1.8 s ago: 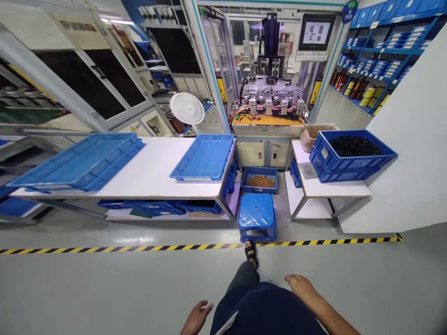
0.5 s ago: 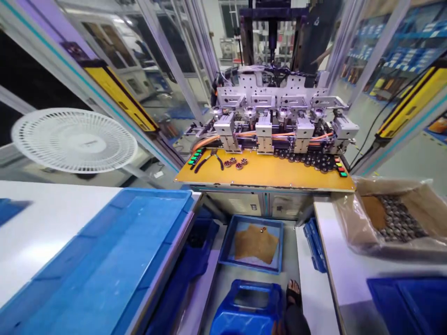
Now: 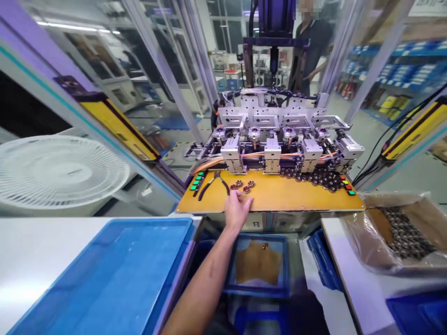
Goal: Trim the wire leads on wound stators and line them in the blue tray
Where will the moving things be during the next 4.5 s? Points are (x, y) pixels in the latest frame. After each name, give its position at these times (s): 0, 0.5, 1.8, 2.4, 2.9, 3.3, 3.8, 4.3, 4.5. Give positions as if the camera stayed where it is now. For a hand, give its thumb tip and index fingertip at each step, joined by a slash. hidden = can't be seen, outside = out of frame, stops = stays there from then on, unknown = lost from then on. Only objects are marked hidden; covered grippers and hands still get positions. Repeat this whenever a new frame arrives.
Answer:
red-wire wound stator: (247, 190) (234, 214) outside outside outside outside outside outside outside
left hand: (249, 198)/(240, 194) (242, 213)/(232, 207) outside outside outside outside outside outside outside

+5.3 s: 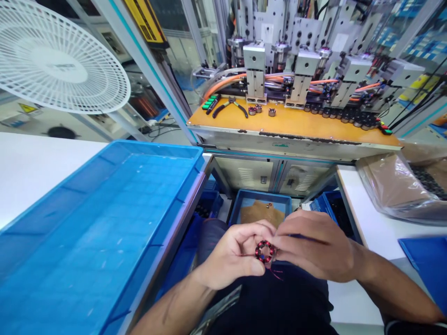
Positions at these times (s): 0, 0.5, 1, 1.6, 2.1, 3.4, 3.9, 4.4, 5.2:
red-wire wound stator: (265, 251) (265, 248) (270, 241) (270, 252) (275, 247) (269, 236) (267, 232) (277, 223) (267, 230)
left hand: (264, 274)/(273, 248) (268, 270)/(274, 243) (268, 251)/(273, 239) (254, 259)/(274, 244) (252, 271)/(252, 241) (272, 250)/(261, 248) (266, 245)/(261, 233) (259, 224)/(255, 210) (267, 239)/(271, 228)
right hand: (281, 256)/(276, 246) (279, 249)/(275, 250) (283, 241)/(280, 247) (284, 251)/(282, 259) (289, 239)/(284, 245) (288, 235)/(286, 243) (274, 246)/(270, 239) (282, 224)/(282, 221) (282, 233)/(281, 240)

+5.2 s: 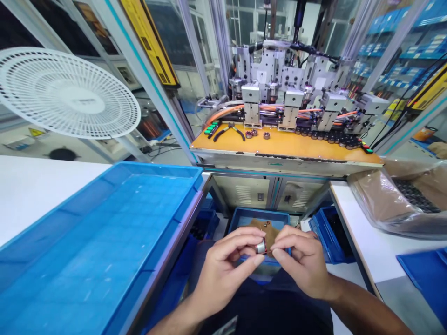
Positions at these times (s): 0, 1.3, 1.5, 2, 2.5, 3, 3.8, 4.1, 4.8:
red-wire wound stator: (261, 248) (171, 229) (169, 229) (175, 238) (236, 241) (228, 247) (224, 251) (229, 252) (228, 253)
black and green wire cutters: (230, 129) hidden hidden (272, 203) (272, 270) (263, 269) (275, 267) (268, 273) (261, 273)
left hand: (261, 257)/(265, 245) (190, 241)/(194, 235) (189, 238)/(194, 232) (197, 241)/(198, 235) (236, 248)/(241, 242) (230, 255)/(235, 249) (228, 260)/(215, 256) (231, 264)/(207, 260) (231, 265)/(211, 258)
right hand: (275, 250)/(274, 257) (211, 139)/(228, 129) unknown

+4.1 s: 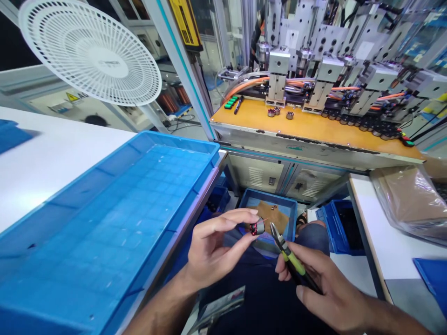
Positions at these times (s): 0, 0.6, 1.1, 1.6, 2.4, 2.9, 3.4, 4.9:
red-wire wound stator: (257, 226) (256, 227) (257, 227) (253, 239) (140, 192) (151, 145) stops
red-wire wound stator: (271, 113) (271, 113) (271, 113) (271, 113) (271, 113) (271, 113) (271, 113) (251, 159)
black and green wire cutters: (287, 252) (281, 250) (283, 252) (308, 253) (316, 123) (315, 122) (314, 122) (308, 118)
left hand: (253, 238)/(235, 230) (252, 239)/(238, 229) (251, 240)/(237, 228) (248, 246)/(261, 242) (145, 189)/(144, 186) (155, 139)/(151, 142) unknown
right hand: (298, 288)/(277, 245) (288, 283)/(269, 259) (287, 284)/(286, 285) (306, 282)/(298, 275) (316, 127)/(320, 123) unknown

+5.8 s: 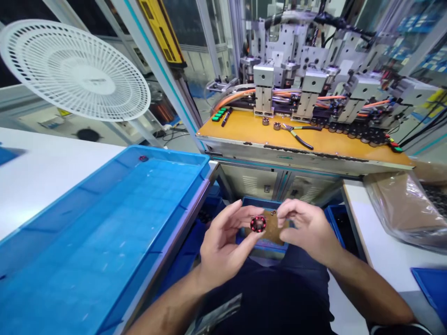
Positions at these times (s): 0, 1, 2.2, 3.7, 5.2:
red-wire wound stator: (258, 224) (263, 235) (262, 239) (267, 257) (259, 268)
left hand: (258, 232)/(239, 201) (260, 247)/(247, 211) (264, 251)/(265, 231) (268, 271)/(270, 249) (255, 291)/(268, 259)
right hand: (272, 243)/(277, 225) (272, 233)/(275, 240) (271, 239)/(279, 250) (270, 253)/(277, 255) (277, 275)/(271, 271)

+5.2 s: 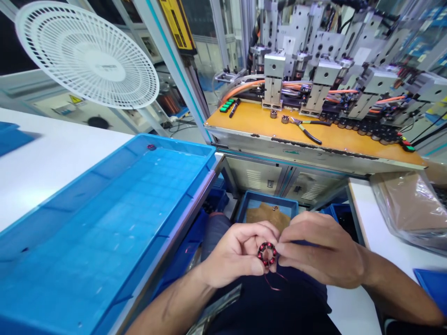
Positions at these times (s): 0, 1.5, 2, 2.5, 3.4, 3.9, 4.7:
red-wire wound stator: (267, 253) (278, 245) (277, 240) (274, 233) (273, 231) (273, 233) (276, 227)
left hand: (264, 273)/(276, 245) (265, 250)/(281, 237) (257, 267)/(255, 237) (268, 257)/(259, 238) (275, 244)/(264, 232) (270, 245)/(270, 232) (280, 240)/(282, 219)
right hand: (285, 261)/(279, 256) (292, 243)/(289, 249) (293, 239)/(287, 244) (295, 231)/(287, 235) (288, 233)/(288, 240) (275, 250)/(267, 234) (283, 244)/(282, 237)

